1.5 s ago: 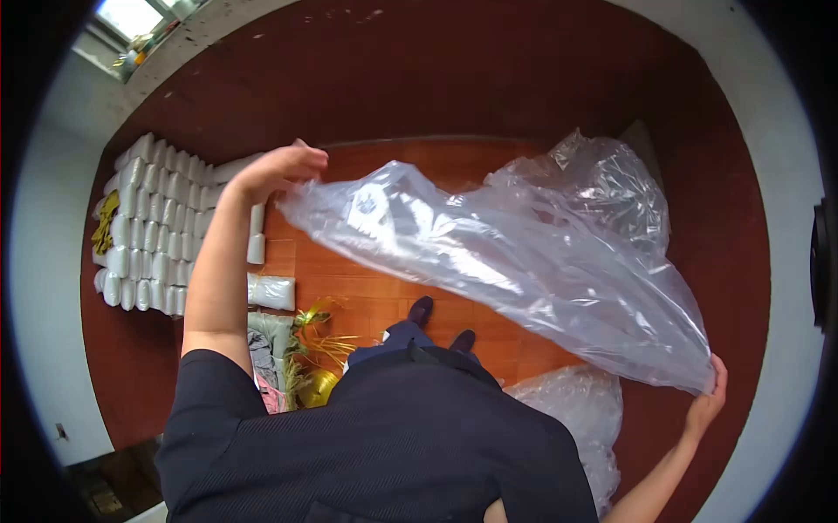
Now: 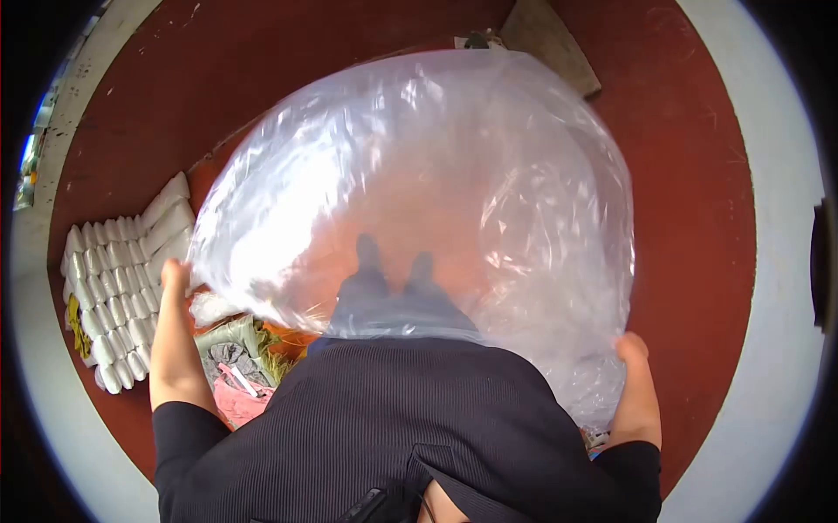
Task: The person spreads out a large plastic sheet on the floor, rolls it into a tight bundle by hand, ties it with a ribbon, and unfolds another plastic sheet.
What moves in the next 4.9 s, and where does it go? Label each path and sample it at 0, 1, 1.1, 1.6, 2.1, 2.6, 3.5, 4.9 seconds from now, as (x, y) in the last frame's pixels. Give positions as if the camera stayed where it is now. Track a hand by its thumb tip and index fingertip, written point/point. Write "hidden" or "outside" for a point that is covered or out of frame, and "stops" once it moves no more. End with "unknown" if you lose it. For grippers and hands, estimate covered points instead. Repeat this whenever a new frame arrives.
large clear plastic sheet: (412, 196) (562, 230) (561, 226) (504, 219) (599, 206) (443, 182) (410, 260) (412, 179)
left hand: (187, 251)/(177, 249) (384, 128)/(381, 116) (387, 128)/(390, 124) (272, 204)/(272, 209) (395, 76)/(396, 78) (143, 276)/(132, 276) (269, 387)/(269, 387) (342, 315)/(336, 318)

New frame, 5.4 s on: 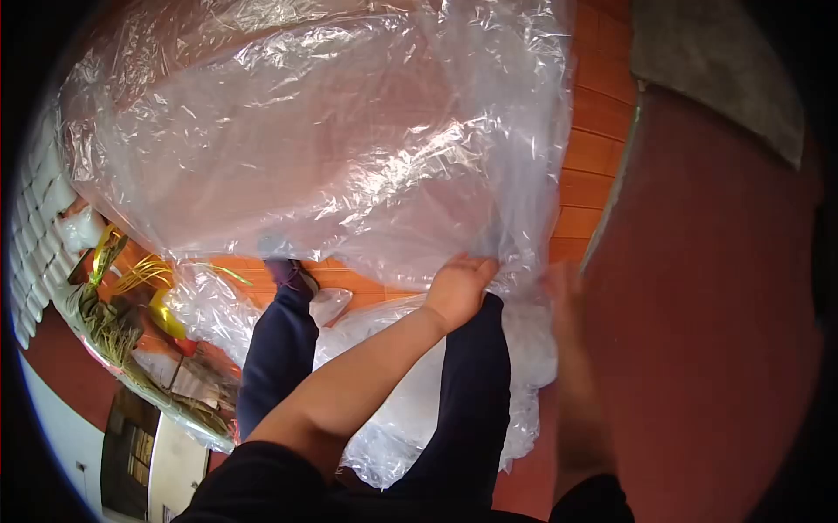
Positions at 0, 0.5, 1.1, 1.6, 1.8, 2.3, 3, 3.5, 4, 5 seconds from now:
large clear plastic sheet: (334, 144) (309, 129) (263, 176) (313, 194) (299, 154) (270, 114) stops
large clear plastic sheet: hidden hidden hidden hidden hidden hidden (355, 418) (363, 454) outside outside
left hand: (476, 293)/(495, 267) (401, 309)/(413, 298) (351, 247)/(354, 219) (373, 186)/(386, 154) (341, 186)/(350, 161) (276, 354)/(274, 338) (221, 404)/(208, 393) (332, 465)/(330, 450) outside unknown
right hand: (557, 267)/(544, 264) (569, 37)/(573, 17) (410, 198)/(426, 193) (427, 224)/(457, 198) (426, 247)/(432, 211) (468, 378)/(476, 373) (390, 432)/(403, 426) (324, 452)/(321, 449) outside outside

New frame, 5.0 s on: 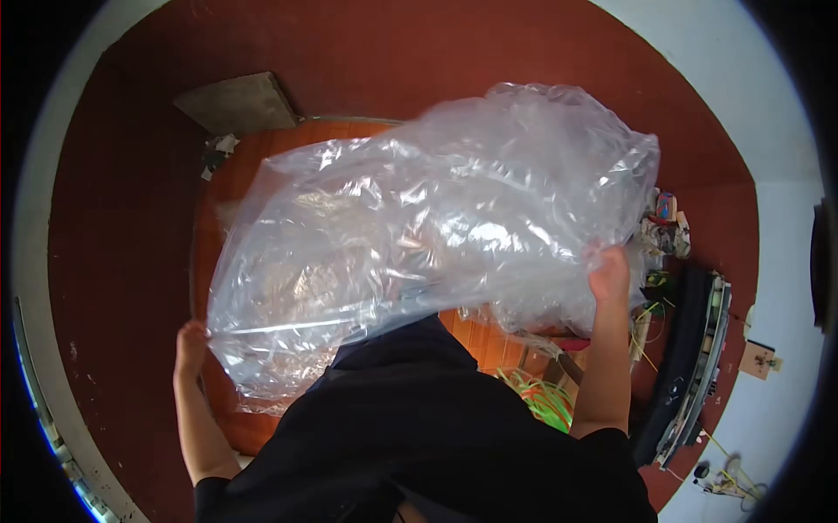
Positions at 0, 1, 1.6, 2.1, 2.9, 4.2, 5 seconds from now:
large clear plastic sheet: (419, 229) (441, 257) (550, 270) (345, 249) (437, 231) (456, 251) (343, 288)
left hand: (202, 332)/(203, 330) (464, 293)/(465, 282) (329, 200)/(323, 210) (158, 399)/(152, 405) (254, 260)/(241, 251) (212, 322)/(210, 320) outside
right hand: (602, 248)/(607, 232) (508, 265)/(503, 263) (764, 354)/(769, 348) (614, 256)/(617, 255) (681, 194)/(680, 172) (759, 199)/(746, 167) (398, 252)/(390, 259)

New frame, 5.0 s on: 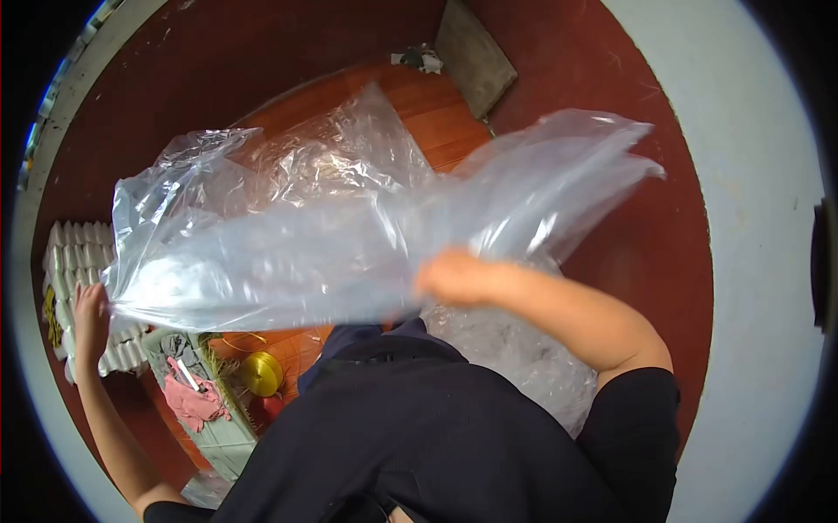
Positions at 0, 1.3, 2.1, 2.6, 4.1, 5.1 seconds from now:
large clear plastic sheet: (367, 242) (328, 119) (336, 205) stops
large clear plastic sheet: hidden hidden hidden (466, 385) (572, 353) (447, 188)
left hand: (101, 307)/(102, 293) (176, 108)/(170, 98) (330, 288)/(328, 283) (334, 282)/(328, 281) (568, 240)/(569, 232) (118, 221)/(118, 230)
right hand: (448, 292)/(437, 287) (396, 23)/(394, 17) (437, 253)/(444, 247) (437, 407)/(440, 407) (566, 406)/(559, 400) (669, 257)/(664, 257)

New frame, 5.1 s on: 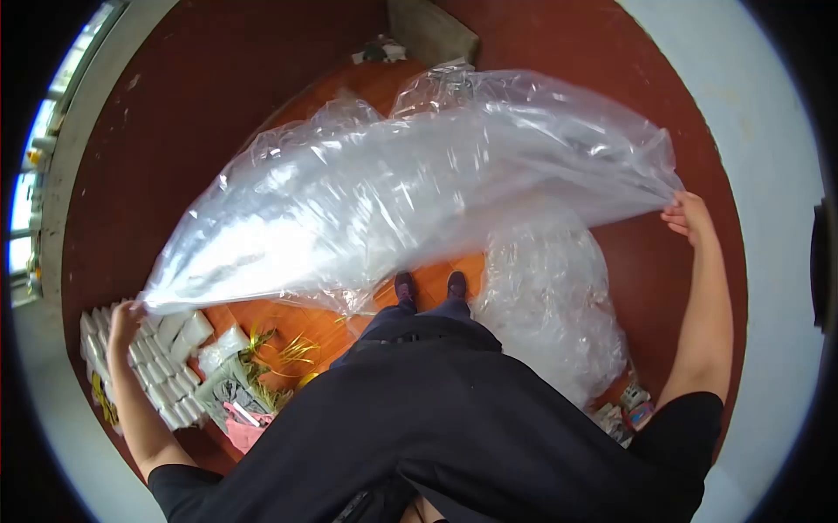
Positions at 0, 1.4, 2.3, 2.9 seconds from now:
large clear plastic sheet: (412, 183) (335, 147) (424, 232) (459, 206)
left hand: (135, 301)/(138, 308) (57, 294)/(60, 281) (365, 242)/(359, 224) (251, 194)/(250, 179)
right hand: (681, 186)/(676, 187) (675, 119)/(656, 107) (568, 276)/(552, 271) (786, 361)/(786, 342)

